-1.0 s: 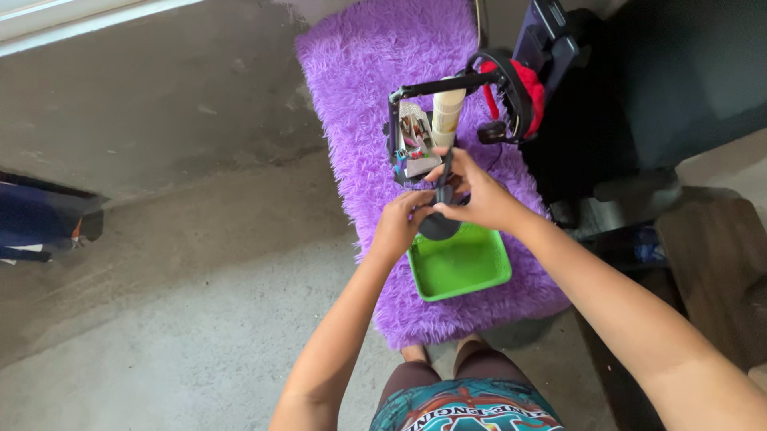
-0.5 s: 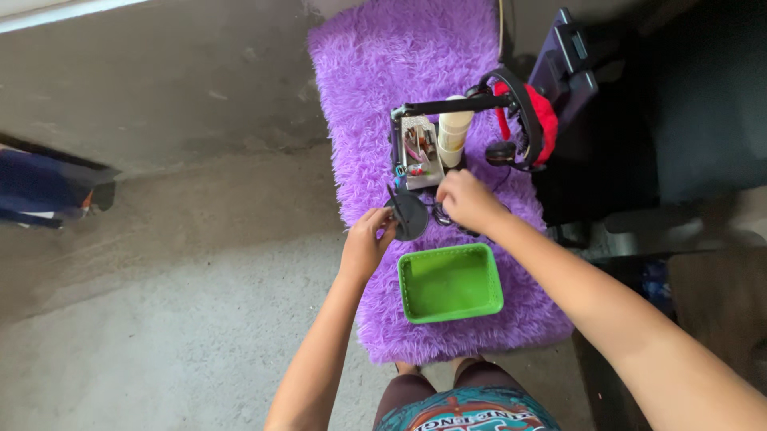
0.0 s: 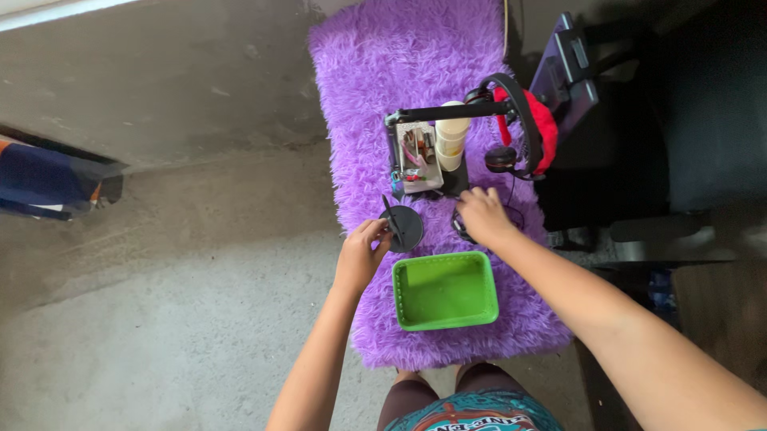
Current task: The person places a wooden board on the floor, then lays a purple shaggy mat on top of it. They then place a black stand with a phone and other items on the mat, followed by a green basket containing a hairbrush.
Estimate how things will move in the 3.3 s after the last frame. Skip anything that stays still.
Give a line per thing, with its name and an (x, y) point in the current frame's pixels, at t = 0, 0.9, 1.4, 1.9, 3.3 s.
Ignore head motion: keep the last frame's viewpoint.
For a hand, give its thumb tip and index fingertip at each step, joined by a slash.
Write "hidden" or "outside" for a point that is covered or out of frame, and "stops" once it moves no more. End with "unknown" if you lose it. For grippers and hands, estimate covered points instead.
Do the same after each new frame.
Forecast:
black round-base stand: (401, 227) (437, 223) stops
green plastic basket: (445, 291) (445, 291) (445, 291) (446, 288) (426, 289)
left hand: (389, 237)/(387, 222) (421, 229)/(418, 218) (423, 228)/(419, 219) (403, 264)/(401, 258) (416, 248)/(419, 236)
right hand: (466, 213)/(461, 211) (467, 234)/(453, 217) (466, 231)/(456, 220) (478, 254)/(479, 247) (488, 261)/(490, 252)

